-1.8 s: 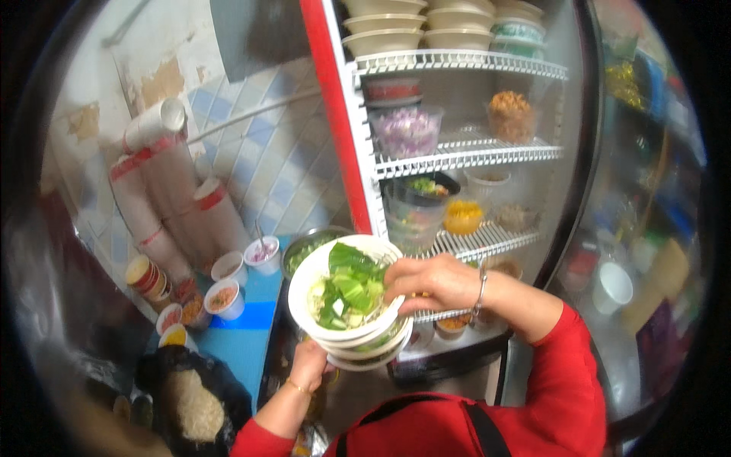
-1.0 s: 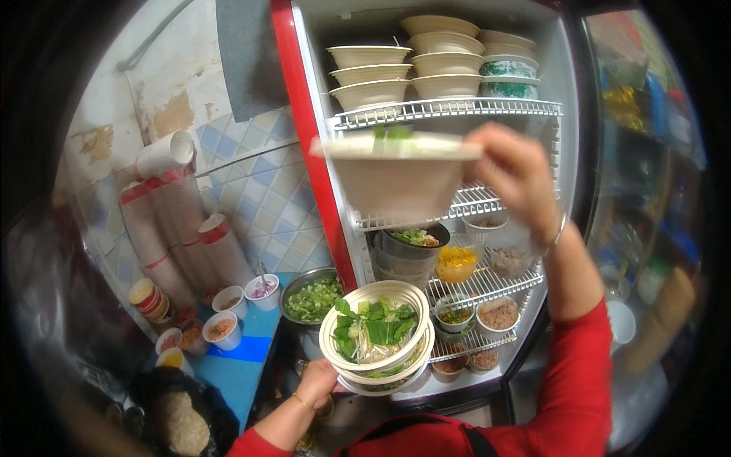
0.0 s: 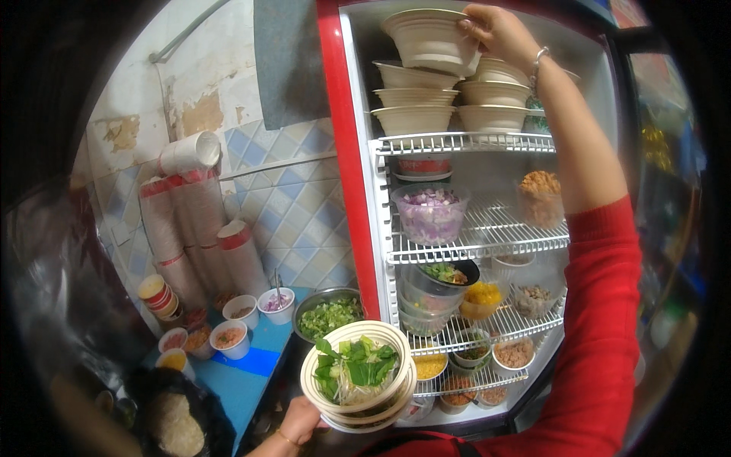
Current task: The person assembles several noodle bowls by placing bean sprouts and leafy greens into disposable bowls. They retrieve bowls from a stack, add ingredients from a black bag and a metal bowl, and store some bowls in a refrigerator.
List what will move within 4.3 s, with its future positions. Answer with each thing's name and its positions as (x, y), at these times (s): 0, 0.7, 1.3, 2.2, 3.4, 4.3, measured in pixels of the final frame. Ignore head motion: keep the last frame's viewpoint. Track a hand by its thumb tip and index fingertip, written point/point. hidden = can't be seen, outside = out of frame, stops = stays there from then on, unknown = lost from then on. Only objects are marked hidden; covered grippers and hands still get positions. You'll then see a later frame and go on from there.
beige bowl of greens and sprouts: (434, 41) (402, 53) (413, 56) (413, 56) hidden hidden
stack of filled disposable bowls: (359, 375) (348, 373) (350, 376) (360, 378) (354, 384) (385, 329)
clear tub of chopped red onion: (431, 214) (431, 214) (431, 214) (473, 213) (474, 192) (499, 341)
left hand: (326, 397)/(333, 400) (320, 397)/(327, 397) (320, 399)/(326, 398) (327, 398)/(334, 398) (323, 400)/(327, 397) (334, 334)/(342, 334)
right hand: (460, 24)/(466, 29) (427, 53)/(420, 41) (458, 100)/(460, 94) (494, 209)/(495, 206) (513, 180)/(508, 190) (541, 327)/(536, 340)

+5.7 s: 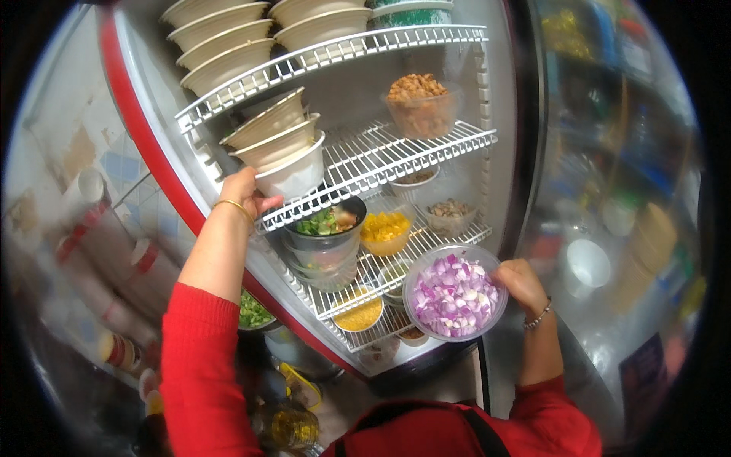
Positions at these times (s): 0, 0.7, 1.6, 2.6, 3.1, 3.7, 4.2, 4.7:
clear tub of chopped red onion: (455, 294) (469, 309) (358, 323) (352, 316) stops
clear tub of orange-brown meat pieces: (420, 106) (420, 106) (420, 106) (414, 106) (400, 101) hidden hidden hidden
left hand: (257, 166)/(265, 169) (288, 305)/(294, 303) (259, 443)/(265, 444) (255, 437)/(260, 437) (283, 428)/(288, 428) outside outside outside
right hand: (497, 273)/(499, 286) (508, 300)/(508, 311) (380, 311)/(377, 320) (431, 111)/(438, 91) (412, 95)/(411, 87) (405, 230)/(398, 227) (363, 400)/(373, 400) (375, 408)/(385, 408)

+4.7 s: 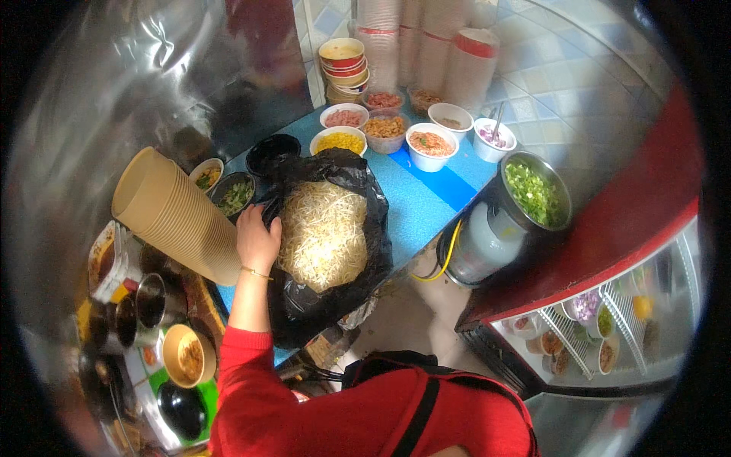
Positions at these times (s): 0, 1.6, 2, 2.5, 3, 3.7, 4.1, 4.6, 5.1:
black plastic bowl: (273, 154) (273, 154) (273, 154) (267, 160) (234, 200) (310, 359) (303, 346) (303, 295) (293, 268)
handful of bean sprouts: hidden hidden hidden hidden hidden hidden hidden (290, 233) (294, 216)
left hand: (274, 221)/(259, 208) (266, 203)/(264, 201) (249, 213)/(242, 207) (281, 227)/(266, 224) (229, 233)/(222, 230) (330, 396)/(318, 388) (321, 387)/(306, 382) (300, 335)/(285, 341) (290, 284)/(268, 305)
right hand: (474, 353)/(475, 361) (294, 190)/(285, 179) (287, 169)/(296, 173) (286, 162)/(284, 164) (297, 178)/(286, 176) (272, 239)/(274, 231) (280, 247)/(276, 238) (309, 225)/(280, 236) (313, 206)/(293, 207)

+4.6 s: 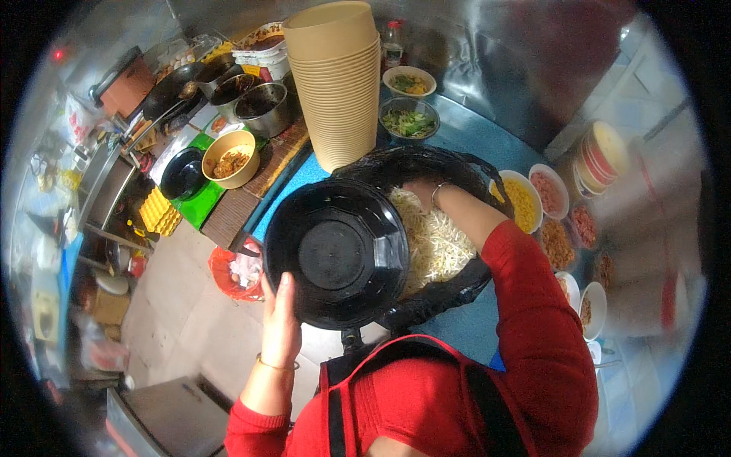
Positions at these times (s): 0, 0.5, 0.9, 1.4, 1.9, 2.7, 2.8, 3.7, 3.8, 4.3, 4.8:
black plastic bowl: (336, 254) (364, 230) (391, 232) (371, 211) (345, 202) (524, 274) (526, 272) (546, 391) (547, 380) (483, 347) (499, 305)
handful of bean sprouts: (409, 200) (421, 202) (390, 237) (374, 216) (353, 209) (520, 280) (521, 279) (542, 375) hidden hidden hidden
handful of chopped leafy greens: hidden hidden hidden hidden hidden (535, 417) (533, 419) (570, 399) (570, 380) (480, 347) (495, 304)
left hand: (283, 275)/(278, 256) (340, 237)/(311, 222) (345, 234)/(337, 228) (318, 232)/(321, 221) (288, 228)/(307, 208) (516, 281)/(493, 261) (518, 278)/(496, 259) (544, 363)/(536, 355) (542, 356)/(534, 345) (463, 333)/(456, 321) (478, 313)/(459, 316)
right hand: (426, 216)/(402, 191) (441, 218)/(430, 196) (409, 223)/(405, 193) (445, 220)/(444, 207) (541, 328)/(544, 325) (520, 416)/(534, 411) (521, 418)/(533, 413) (561, 412)/(580, 398) (564, 395)/(581, 380) (510, 344)/(510, 332) (518, 299)/(519, 284)

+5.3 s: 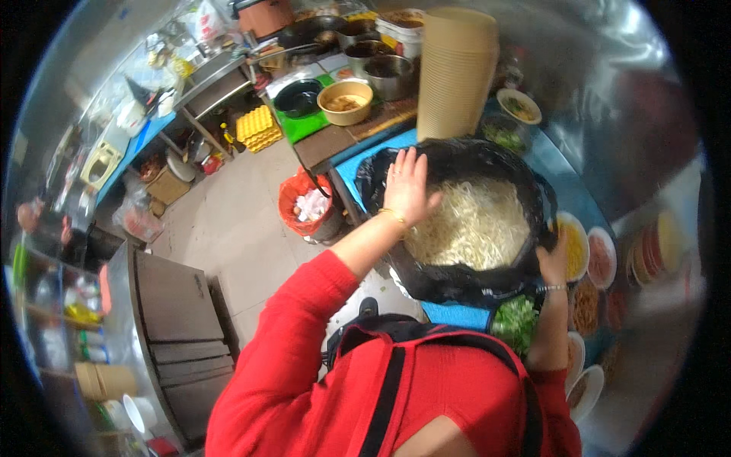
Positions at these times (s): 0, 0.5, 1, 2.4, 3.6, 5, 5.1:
black plastic bag of bean sprouts: (463, 223) (461, 217) (466, 200) (468, 199) (473, 198) (458, 207) (458, 207)
red paper bowl with white inside: (666, 240) (666, 240) (666, 240) (666, 240) (666, 240) (687, 203) (650, 153)
left hand: (437, 195)/(424, 156) (409, 160)/(404, 164) (402, 138)/(395, 147) (408, 145)/(422, 140) (403, 140)/(422, 134) (434, 178)/(437, 165) (450, 168)/(457, 154)
right hand: (538, 246)/(556, 225) (543, 194)/(541, 190) (559, 184)/(554, 185) (415, 192)/(412, 176) (432, 192)/(432, 183) (674, 236)/(676, 227) (648, 220)/(649, 209)

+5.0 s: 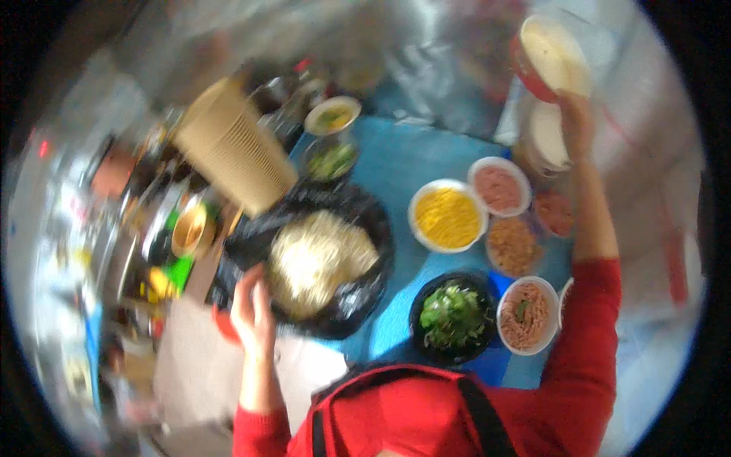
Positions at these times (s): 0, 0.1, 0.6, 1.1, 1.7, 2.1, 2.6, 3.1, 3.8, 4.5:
red paper bowl with white inside: (551, 59) (453, 63) (221, 278) (238, 268) (281, 262) (278, 247) (232, 256) (237, 262) (270, 270) (321, 269)
handful of bean sprouts: hidden hidden hidden (319, 257) (275, 271) (278, 251) (231, 260) (233, 268) (267, 277) (328, 268)
left hand: (257, 284)/(256, 268) (245, 282)/(253, 256) (195, 310)/(200, 299) (231, 282)/(203, 277) (246, 278)/(262, 275) (243, 276)/(257, 261) (218, 282)/(217, 272) (223, 285)/(215, 278) (252, 301)/(249, 281) (284, 307)/(304, 284)
right hand: (560, 105)/(555, 95) (506, 131)/(497, 120) (325, 275)/(303, 239) (334, 258)/(320, 241) (287, 261)/(274, 240) (281, 244)/(277, 236) (325, 280)/(326, 258) (321, 242)/(324, 232) (250, 271)/(241, 263) (525, 434)/(545, 429)

